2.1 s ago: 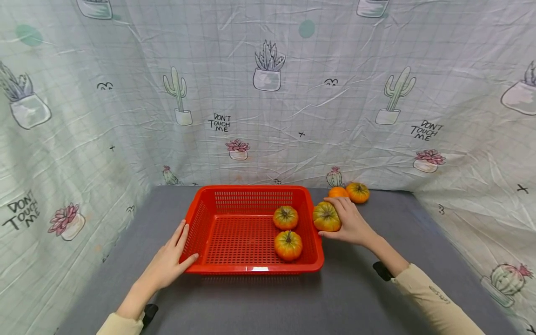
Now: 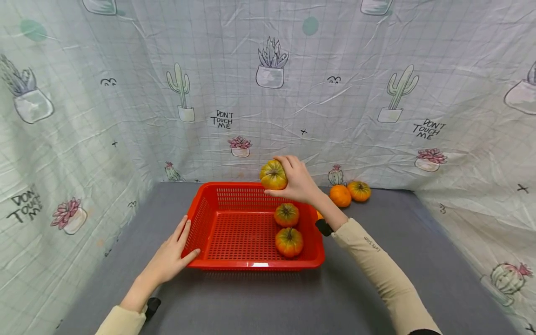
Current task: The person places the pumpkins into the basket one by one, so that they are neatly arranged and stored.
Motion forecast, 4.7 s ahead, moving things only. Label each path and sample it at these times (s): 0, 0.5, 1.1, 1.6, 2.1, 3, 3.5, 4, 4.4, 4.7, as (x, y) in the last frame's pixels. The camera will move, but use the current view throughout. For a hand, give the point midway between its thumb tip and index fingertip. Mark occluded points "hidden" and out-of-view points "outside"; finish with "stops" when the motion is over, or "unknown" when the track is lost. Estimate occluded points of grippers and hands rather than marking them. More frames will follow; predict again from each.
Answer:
small orange-green pumpkin: (273, 175) (257, 177) (253, 190) (255, 197) (257, 201) (261, 217) stops
right hand: (267, 175) (250, 176) (246, 189) (251, 196) (253, 200) (255, 206) (254, 211) (255, 211) (257, 208) (260, 201)

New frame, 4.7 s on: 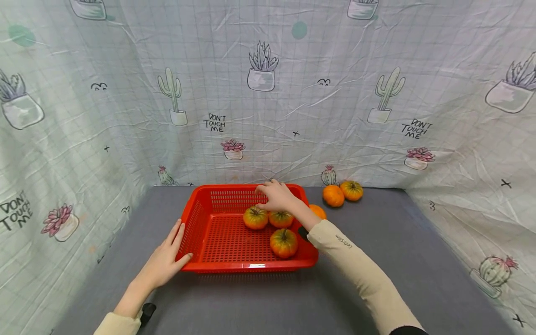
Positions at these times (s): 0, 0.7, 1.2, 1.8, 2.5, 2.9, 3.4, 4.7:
small orange-green pumpkin: (317, 213) (317, 213) (317, 213) (317, 213) (317, 213) (317, 213) (317, 216) (332, 222)
right hand: (254, 202) (284, 205) (309, 215) (319, 214) (319, 211) (315, 213) (312, 215) (329, 224)

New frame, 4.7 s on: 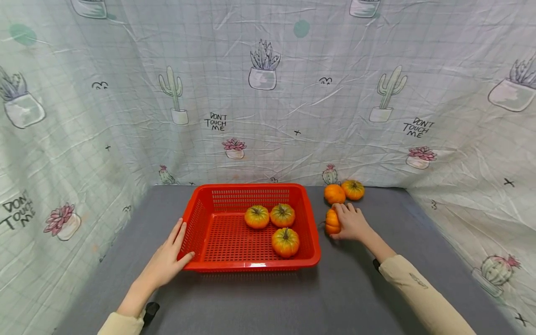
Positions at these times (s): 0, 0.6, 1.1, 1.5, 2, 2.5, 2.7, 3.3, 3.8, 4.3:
small orange-green pumpkin: (334, 221) (337, 223) (335, 222) (332, 218) (329, 214) (328, 210) (326, 209) (310, 212) (301, 216) (286, 213)
right hand: (330, 223) (333, 225) (334, 224) (327, 218) (324, 215) (321, 211) (319, 210) (303, 213) (293, 216) (279, 213)

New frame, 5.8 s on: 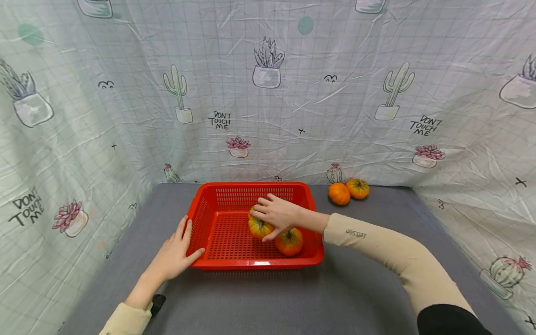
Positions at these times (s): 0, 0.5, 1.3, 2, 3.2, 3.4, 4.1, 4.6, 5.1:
small orange-green pumpkin: (261, 225) (262, 229) (263, 233) (260, 240) stops
right hand: (254, 228) (254, 231) (256, 235) (256, 237) (271, 237) (277, 236) (302, 220) (318, 211) (333, 206)

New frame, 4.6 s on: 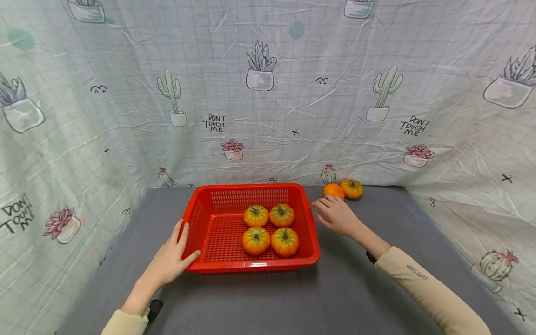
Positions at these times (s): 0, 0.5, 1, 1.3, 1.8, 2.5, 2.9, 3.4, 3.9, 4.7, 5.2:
small orange-green pumpkin: (333, 193) (333, 193) (333, 193) (333, 193) (333, 193) (331, 195) (335, 195) (342, 196) (347, 200) stops
right hand: (313, 211) (327, 205) (333, 200) (331, 196) (328, 196) (327, 192) (331, 195) (335, 198) (343, 200) stops

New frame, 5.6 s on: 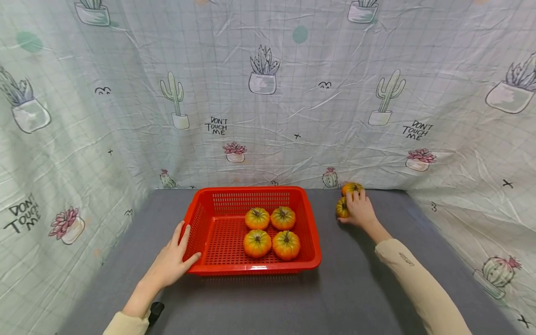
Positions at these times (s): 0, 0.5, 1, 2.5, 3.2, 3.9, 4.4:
small orange-green pumpkin: (345, 208) (341, 211) (332, 213) (313, 201) (287, 196) (268, 192) (255, 191)
right hand: (343, 209) (336, 211) (326, 214) (306, 202) (279, 197) (260, 192) (248, 189)

